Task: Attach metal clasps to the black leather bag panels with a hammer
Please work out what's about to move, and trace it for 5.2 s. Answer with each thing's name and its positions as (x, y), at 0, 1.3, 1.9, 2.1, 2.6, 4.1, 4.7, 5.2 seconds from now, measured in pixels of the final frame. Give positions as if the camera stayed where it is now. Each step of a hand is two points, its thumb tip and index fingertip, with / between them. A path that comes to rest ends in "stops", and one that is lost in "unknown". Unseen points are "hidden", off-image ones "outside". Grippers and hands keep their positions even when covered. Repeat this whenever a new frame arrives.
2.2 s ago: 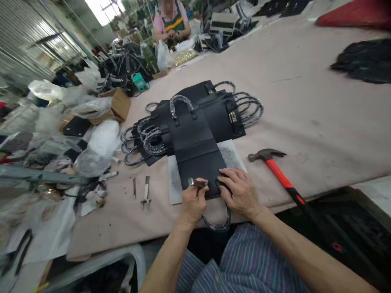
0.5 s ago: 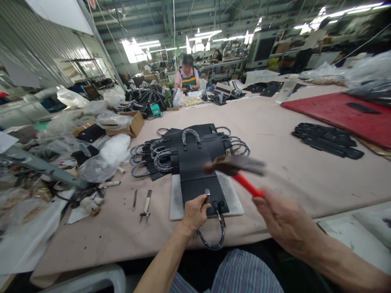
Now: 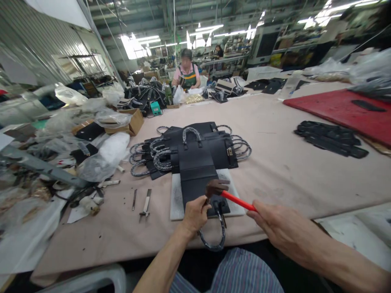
red-handled claw hammer: (246, 205) (266, 202) stops
narrow flat pronged metal punch: (208, 199) (159, 191) (153, 193) (158, 192) (157, 198) stops
thin round metal hole punch: (134, 199) (134, 199) (134, 199) (134, 199) (135, 194) (193, 191) (198, 197) (199, 197)
left hand: (206, 204)/(209, 203) (168, 194)/(165, 194) (158, 202)/(158, 204) (158, 201)/(158, 203) (140, 199)/(139, 199) (199, 193)/(194, 188) (202, 196)/(202, 197) (202, 196)/(203, 197)
right hand: (250, 207)/(261, 215) (216, 207)/(211, 195) (215, 209)/(212, 198) (214, 209)/(211, 197) stops

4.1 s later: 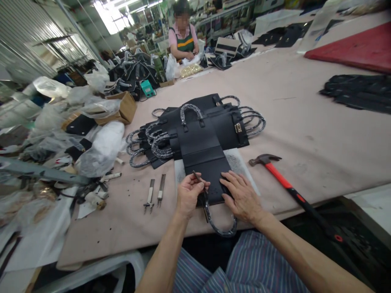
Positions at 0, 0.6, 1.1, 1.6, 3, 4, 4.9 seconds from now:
red-handled claw hammer: (286, 184) (286, 184) (286, 184) (286, 184) (381, 160) (279, 184) (279, 184)
thin round metal hole punch: (199, 180) (205, 186) (206, 185) (211, 185) (215, 186) (211, 188) (161, 198)
left hand: (206, 182)/(200, 177) (209, 184)/(210, 185) (210, 184)/(211, 185) (213, 186)/(217, 188) (213, 191)/(218, 193) (211, 185)/(213, 187) (166, 196)/(166, 197)
right hand: (225, 194)/(220, 182) (226, 194)/(220, 181) (226, 194)/(221, 181) (227, 195)/(221, 182) (305, 189)/(296, 199) (221, 198)/(216, 184) (223, 200)/(218, 184)

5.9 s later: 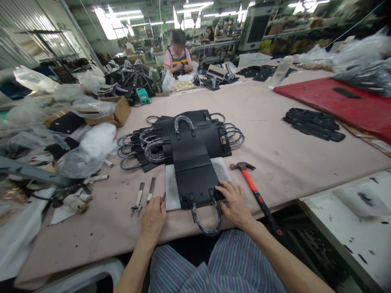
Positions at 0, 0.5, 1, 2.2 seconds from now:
left hand: (161, 203)/(161, 201) (160, 202)/(162, 200) (195, 216)/(184, 188) (174, 170)/(175, 168)
right hand: (224, 202)/(216, 188) (224, 200)/(219, 190) (221, 184)/(220, 180) (208, 168)/(208, 169)

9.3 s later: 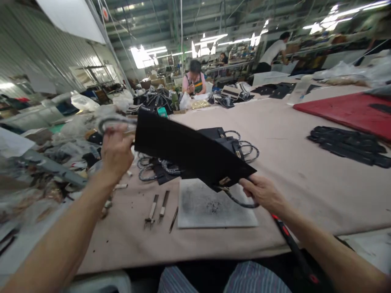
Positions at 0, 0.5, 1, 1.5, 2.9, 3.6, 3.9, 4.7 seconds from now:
black leather bag panel with gold clasp: (189, 152) (203, 179) (204, 180) (204, 180) (201, 178) stops
wide two-pronged metal punch: (152, 211) (152, 211) (152, 211) (152, 211) (173, 201) (212, 200) (213, 202) (217, 208)
left hand: (133, 145)/(140, 141) (174, 192)/(175, 193) (174, 219)/(174, 219) (170, 218)/(169, 220) (182, 205)/(176, 204) (221, 204)/(217, 201) (222, 205)/(220, 202) (224, 209)/(224, 207)
right hand: (240, 178)/(242, 187) (221, 217)/(222, 228) (225, 220)/(225, 237) (226, 225)/(230, 243) (235, 218)/(230, 204) (235, 219)/(232, 203) (236, 219)/(233, 204) (237, 218)/(235, 208)

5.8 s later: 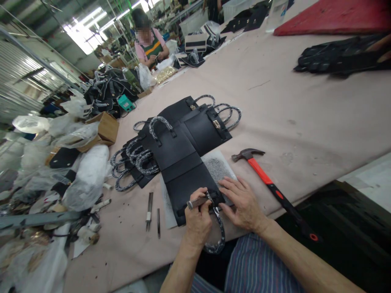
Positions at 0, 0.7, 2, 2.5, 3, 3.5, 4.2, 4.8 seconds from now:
red-handled claw hammer: (266, 180) (264, 179) (254, 212) (274, 168) (281, 177) stops
wide two-pronged metal punch: (197, 202) (206, 193) (208, 191) (207, 191) (181, 184) (149, 221) (157, 224) (157, 220)
left hand: (205, 200)/(207, 195) (210, 200)/(213, 195) (210, 200)/(213, 198) (211, 201)/(214, 200) (192, 186)/(194, 184) (160, 219)/(162, 214) (167, 222)/(168, 218) (168, 219)/(169, 215)
right hand: (223, 203)/(217, 191) (251, 188)/(250, 179) (265, 236)/(284, 237) (264, 181)/(268, 181) (217, 201)/(209, 190) stops

